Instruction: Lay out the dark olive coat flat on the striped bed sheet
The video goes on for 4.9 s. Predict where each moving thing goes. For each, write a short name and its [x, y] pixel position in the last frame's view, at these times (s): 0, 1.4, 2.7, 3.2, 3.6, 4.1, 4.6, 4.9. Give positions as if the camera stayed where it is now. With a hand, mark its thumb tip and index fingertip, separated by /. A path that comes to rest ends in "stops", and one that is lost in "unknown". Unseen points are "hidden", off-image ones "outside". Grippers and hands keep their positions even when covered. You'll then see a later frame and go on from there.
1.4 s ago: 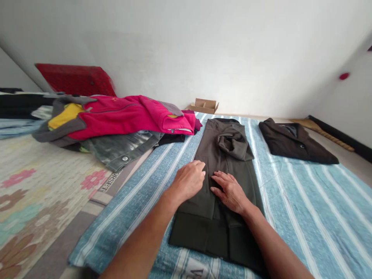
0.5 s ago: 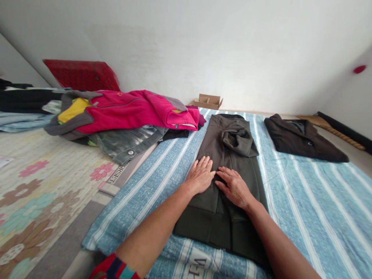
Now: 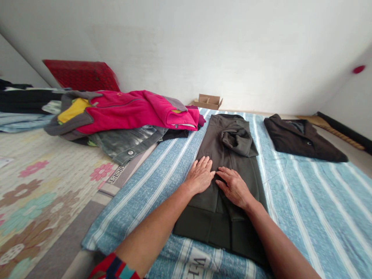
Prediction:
right hand: [217, 181]/[215, 174] [220, 180]/[215, 174] [219, 186]/[215, 174] [220, 188]/[215, 175] [220, 186]/[216, 179] [217, 188]/[214, 191] [223, 176]/[223, 181] [222, 178]/[219, 182]

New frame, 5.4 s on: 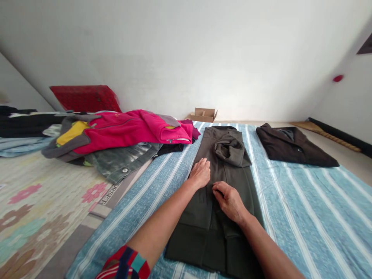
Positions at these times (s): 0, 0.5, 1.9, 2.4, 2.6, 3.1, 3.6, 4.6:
dark olive coat: [219, 181] [219, 181] [219, 181] [219, 181] [219, 181] [221, 176] [222, 171] [222, 171]
left hand: [208, 170]/[209, 164] [212, 160]/[211, 154] [212, 142]/[213, 138] [216, 138]/[216, 133] stops

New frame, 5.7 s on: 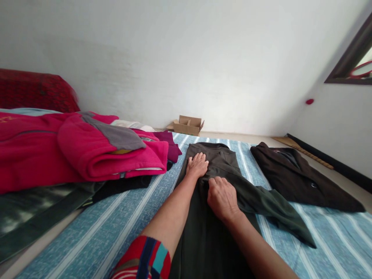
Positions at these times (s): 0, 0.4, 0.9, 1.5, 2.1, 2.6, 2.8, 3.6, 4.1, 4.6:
dark olive coat: [213, 204] [213, 204] [212, 205] [207, 203] stops
left hand: [207, 161]/[206, 155] [209, 160]/[205, 155] [208, 160]/[205, 155] [204, 157]/[203, 153] [207, 189]/[206, 178] [197, 189]/[203, 185] [198, 188]/[203, 185] [199, 189]/[203, 183] [201, 187]/[203, 181] [204, 190]/[202, 179]
right hand: [214, 187]/[210, 189] [215, 191]/[209, 189] [207, 191]/[207, 195] [206, 190]/[205, 194] [216, 187]/[211, 183] [215, 186]/[210, 176] [211, 186]/[210, 178] [207, 188]/[210, 178] stops

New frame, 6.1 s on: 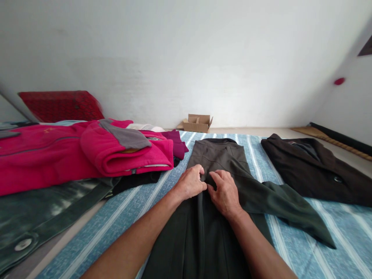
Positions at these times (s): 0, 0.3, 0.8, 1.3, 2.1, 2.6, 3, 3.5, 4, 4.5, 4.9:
left hand: [202, 186]/[204, 176] [203, 186]/[206, 174] [206, 186]/[207, 174] [205, 184]/[208, 174] [206, 187]/[210, 175] [207, 187]/[209, 177] [208, 189]/[207, 174] [205, 177]/[205, 164] [205, 177]/[209, 173] [198, 181]/[207, 184] [198, 183]/[208, 185]
right hand: [211, 185]/[209, 175] [210, 187]/[205, 179] [209, 184]/[206, 179] [208, 190]/[206, 195] [212, 186]/[208, 182] [212, 186]/[208, 183] [213, 187]/[208, 183] [212, 187]/[208, 183] [212, 186]/[209, 182] [210, 194]/[208, 186] [214, 194]/[207, 189]

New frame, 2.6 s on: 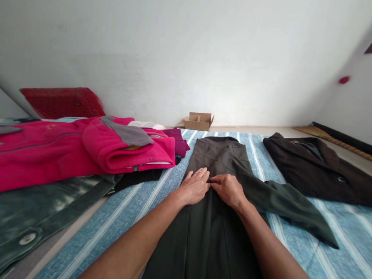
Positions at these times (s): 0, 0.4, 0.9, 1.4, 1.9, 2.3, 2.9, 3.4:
left hand: [209, 185]/[210, 175] [209, 187]/[208, 172] [207, 175]/[206, 162] [206, 175]/[210, 171] [200, 179]/[208, 182] [199, 181]/[209, 183] [202, 180]/[209, 181] [205, 179]/[214, 181]
right hand: [213, 184]/[209, 181] [214, 185]/[209, 181] [214, 185]/[209, 181] [213, 184]/[210, 180] [212, 192]/[210, 184] [215, 192]/[208, 187] [215, 192]/[209, 189] [219, 188]/[213, 193]

